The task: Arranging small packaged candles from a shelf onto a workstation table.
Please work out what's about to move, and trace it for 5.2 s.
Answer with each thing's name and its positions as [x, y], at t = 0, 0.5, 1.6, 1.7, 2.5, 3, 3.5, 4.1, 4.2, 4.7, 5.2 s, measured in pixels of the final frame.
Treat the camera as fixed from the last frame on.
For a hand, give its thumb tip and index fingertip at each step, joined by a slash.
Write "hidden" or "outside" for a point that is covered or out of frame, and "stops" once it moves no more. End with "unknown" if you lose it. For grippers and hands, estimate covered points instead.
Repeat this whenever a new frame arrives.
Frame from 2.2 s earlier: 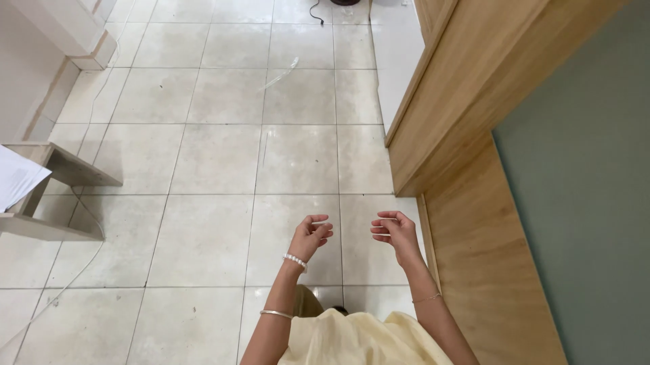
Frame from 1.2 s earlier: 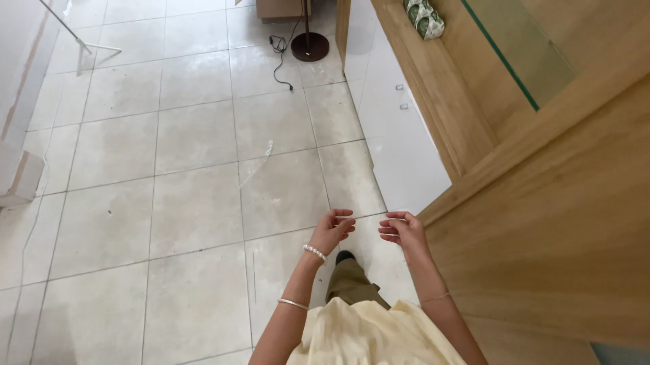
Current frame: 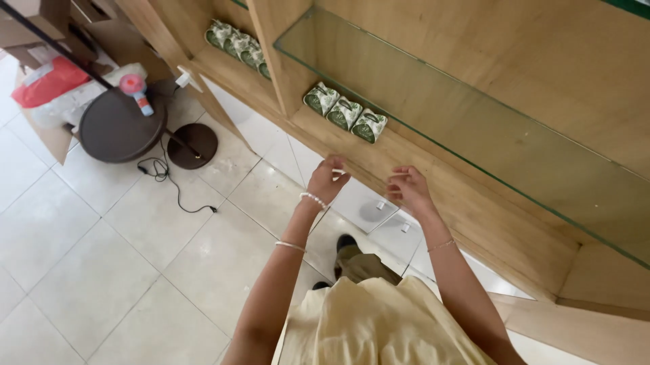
green and white candle box: [369, 126] [371, 125] [374, 208] [385, 233] outside outside outside outside outside outside hidden
left hand: [348, 174]/[343, 159] [351, 130]/[360, 103] [358, 203]/[381, 190] [374, 226]/[391, 217] outside outside outside outside outside unknown
right hand: [392, 177]/[393, 170] [377, 138]/[389, 113] [380, 203]/[390, 205] [393, 229]/[398, 232] outside outside outside outside outside unknown

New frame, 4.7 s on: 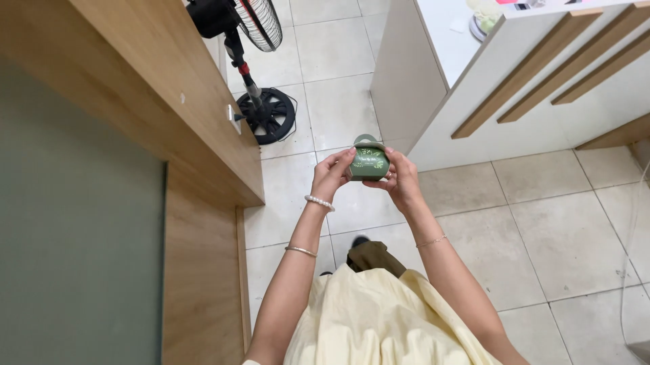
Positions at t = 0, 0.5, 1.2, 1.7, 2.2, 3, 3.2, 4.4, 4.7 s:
green and white candle box: [369, 160] [363, 19] outside outside outside outside outside outside outside
left hand: [351, 151]/[354, 152] [349, 8]/[349, 20] outside outside outside outside outside outside outside
right hand: [390, 149]/[377, 149] [380, 2]/[369, 14] outside outside outside outside outside outside outside

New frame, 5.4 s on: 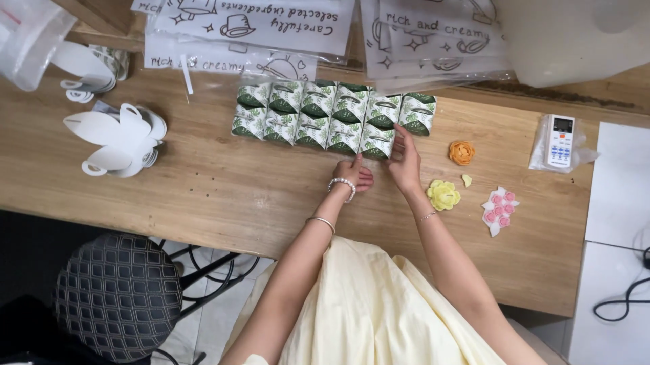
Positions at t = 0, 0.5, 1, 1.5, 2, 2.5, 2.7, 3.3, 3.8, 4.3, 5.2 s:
left hand: [360, 153]/[369, 173] [349, 173]/[351, 175] [199, 286]/[200, 277] outside outside outside outside outside outside outside outside
right hand: [386, 162]/[393, 126] [379, 177]/[391, 153] [220, 264]/[210, 249] outside outside outside outside outside outside outside outside

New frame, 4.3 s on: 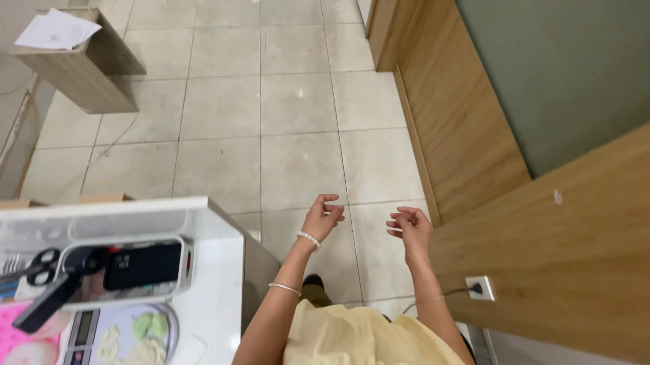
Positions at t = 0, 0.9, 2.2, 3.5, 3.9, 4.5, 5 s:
left hand: [341, 208]/[336, 198] [343, 13]/[337, 13] outside outside outside outside outside
right hand: [400, 216]/[399, 210] [382, 7]/[381, 5] outside outside outside outside outside

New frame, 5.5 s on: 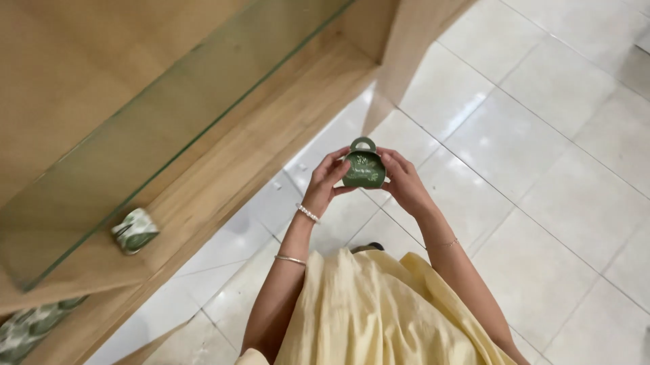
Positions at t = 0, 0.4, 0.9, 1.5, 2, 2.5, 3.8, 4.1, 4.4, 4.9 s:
green and white candle box: [364, 167] [489, 139] [594, 33] outside outside outside outside outside outside outside
left hand: [345, 164]/[350, 150] [481, 125]/[470, 123] [594, 5]/[579, 22] outside outside outside outside outside outside outside
right hand: [383, 156]/[371, 153] [521, 138]/[497, 135] [629, 31]/[602, 36] outside outside outside outside outside outside outside

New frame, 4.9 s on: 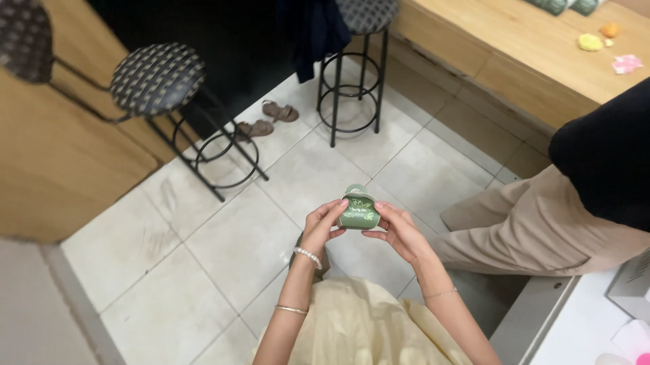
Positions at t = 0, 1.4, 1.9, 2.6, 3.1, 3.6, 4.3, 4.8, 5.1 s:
green and white candle box: [359, 211] [526, 9] outside [574, 10] [580, 3] [580, 3] hidden hidden hidden
left hand: [343, 202]/[345, 202] [510, 14]/[510, 14] outside/[508, 7] [548, 35]/[544, 38] [540, 18]/[537, 21] outside [357, 112]/[347, 117] [285, 200]/[279, 207] [314, 282]/[310, 291]
right hand: [380, 202]/[366, 205] [522, 18]/[534, 9] [578, 7]/outside [567, 21]/[582, 6] outside outside [344, 84]/[332, 78] [258, 190]/[246, 194] [253, 280]/[245, 291]

